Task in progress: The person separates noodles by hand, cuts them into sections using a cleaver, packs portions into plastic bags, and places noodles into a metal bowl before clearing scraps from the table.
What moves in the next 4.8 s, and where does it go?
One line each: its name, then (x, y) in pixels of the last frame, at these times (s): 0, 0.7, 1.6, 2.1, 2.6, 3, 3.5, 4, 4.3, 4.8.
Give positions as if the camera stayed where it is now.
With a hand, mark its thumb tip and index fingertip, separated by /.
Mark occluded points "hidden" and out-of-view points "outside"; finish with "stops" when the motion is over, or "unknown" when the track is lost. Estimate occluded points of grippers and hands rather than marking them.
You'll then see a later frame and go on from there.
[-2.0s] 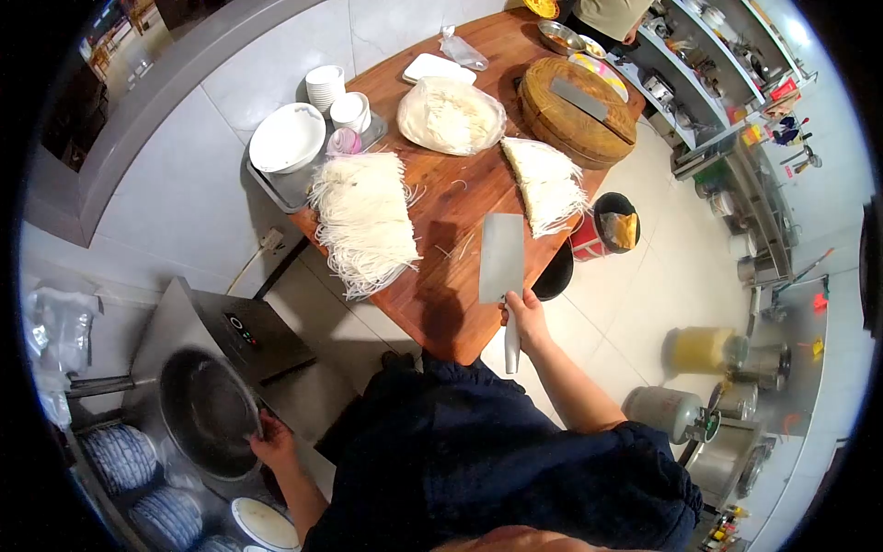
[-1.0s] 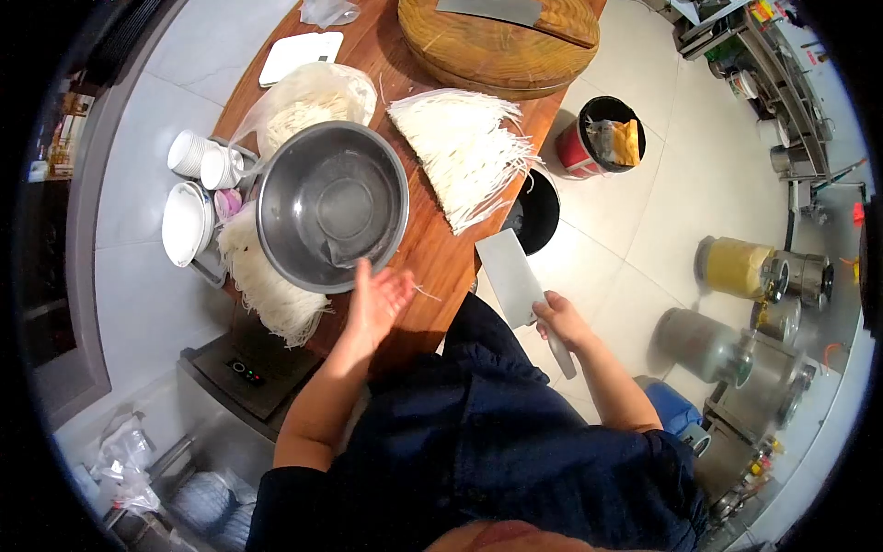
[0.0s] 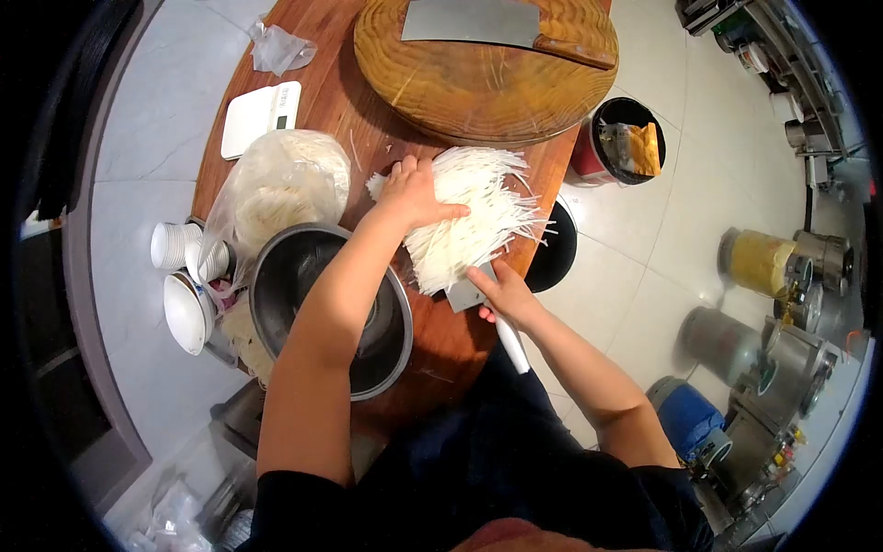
large metal bowl: (331, 312) (331, 312) (331, 312) (331, 312) (331, 312) (331, 312) (331, 312) (331, 312) (331, 312) (351, 275)
cleaver with silver handle: (472, 290) (506, 307) (404, 461) (357, 389) (481, 382) (578, 333) (568, 327) (568, 345) (536, 353) (542, 345)
fan-shaped bundle of white noodles: (464, 217) (462, 218) (314, 369) (331, 306) (331, 302) (331, 302) (331, 302) (331, 302) (331, 302) (354, 274)
left hand: (461, 214)/(421, 162) (465, 208)/(419, 163) (298, 385)/(249, 342) (327, 302)/(310, 273) (372, 237)/(355, 206) (421, 174)/(417, 165) (482, 260)/(480, 254) (452, 339)/(453, 322) (321, 361)/(298, 337) (304, 345)/(300, 335)
right hand: (468, 272)/(477, 274) (453, 245)/(462, 242) (316, 430)/(327, 397) (328, 368)/(351, 382) (502, 404)/(501, 383) (575, 356)/(579, 346) (570, 353)/(574, 347) (569, 368)/(571, 363) (540, 374)/(542, 366) (548, 366)/(552, 362)

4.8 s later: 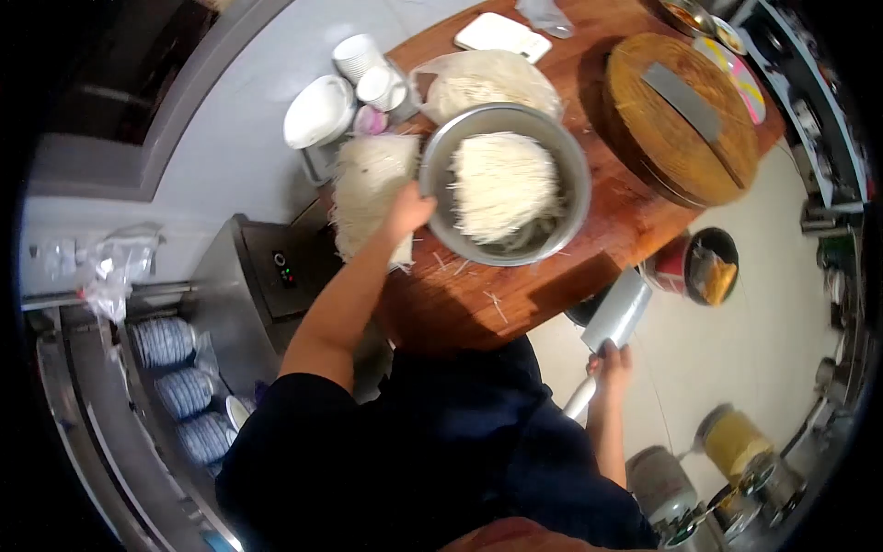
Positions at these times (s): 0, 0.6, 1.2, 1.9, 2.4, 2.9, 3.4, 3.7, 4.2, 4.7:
large metal bowl: (505, 184) (566, 176) stops
cleaver with silver handle: (613, 323) (509, 347) (382, 323) (354, 265) (366, 282) (364, 292) (538, 328) (582, 308) (596, 257) (612, 243)
fan-shaped bundle of white noodles: (504, 186) (557, 184) (557, 184) (557, 184) (557, 184) (557, 184) hidden hidden hidden hidden
rectangular bundle of white noodles: (371, 193) (371, 193) (371, 205) (378, 210) (382, 215) (386, 203) (570, 202) (580, 206) (561, 172) (563, 178)
left hand: (430, 199)/(427, 193) (373, 192)/(375, 188) (377, 147)/(376, 121) (384, 199)/(386, 150) (382, 206)/(388, 164) (384, 186)/(389, 139) (585, 185)/(575, 120) (600, 183)/(588, 140) (592, 203)/(597, 185) (555, 206)/(553, 202)
right hand: (607, 342)/(609, 342) (513, 362)/(517, 361) (382, 337)/(393, 337) (359, 244)/(366, 256) (367, 227)/(371, 239) (364, 219)/(366, 230) (552, 221)/(544, 240) (583, 209)/(575, 235) (613, 243)/(598, 255) (641, 239)/(626, 244)

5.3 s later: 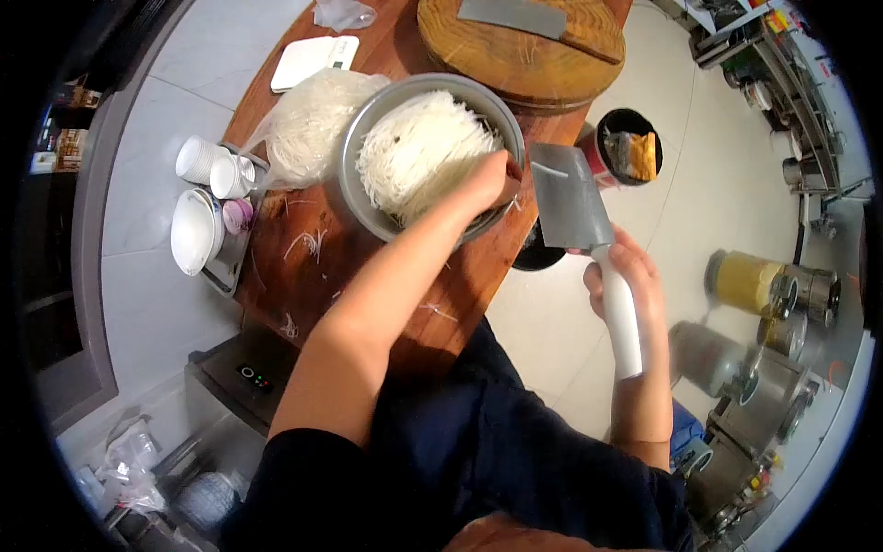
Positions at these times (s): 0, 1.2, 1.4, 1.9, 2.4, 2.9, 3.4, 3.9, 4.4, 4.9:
cleaver with silver handle: (578, 215) (520, 283) (508, 289) (480, 297) (504, 303) (537, 308) (509, 310) (510, 310) (545, 305) (551, 304)
left hand: (516, 181)/(513, 175) (371, 200)/(368, 182) (277, 246)/(271, 244) (282, 254)/(279, 249) (324, 269)/(319, 266) (340, 264)/(331, 247) (378, 301)/(366, 299) (398, 293)/(399, 294) (388, 217)/(374, 198) (432, 314)/(431, 312)
right hand: (614, 247)/(592, 220) (546, 318)/(543, 283) (535, 325)/(534, 290) (499, 336)/(507, 301) (524, 336)/(523, 307) (558, 339)/(552, 312) (532, 341)/(532, 312) (533, 341)/(531, 313) (565, 336)/(559, 307) (567, 345)/(562, 306)

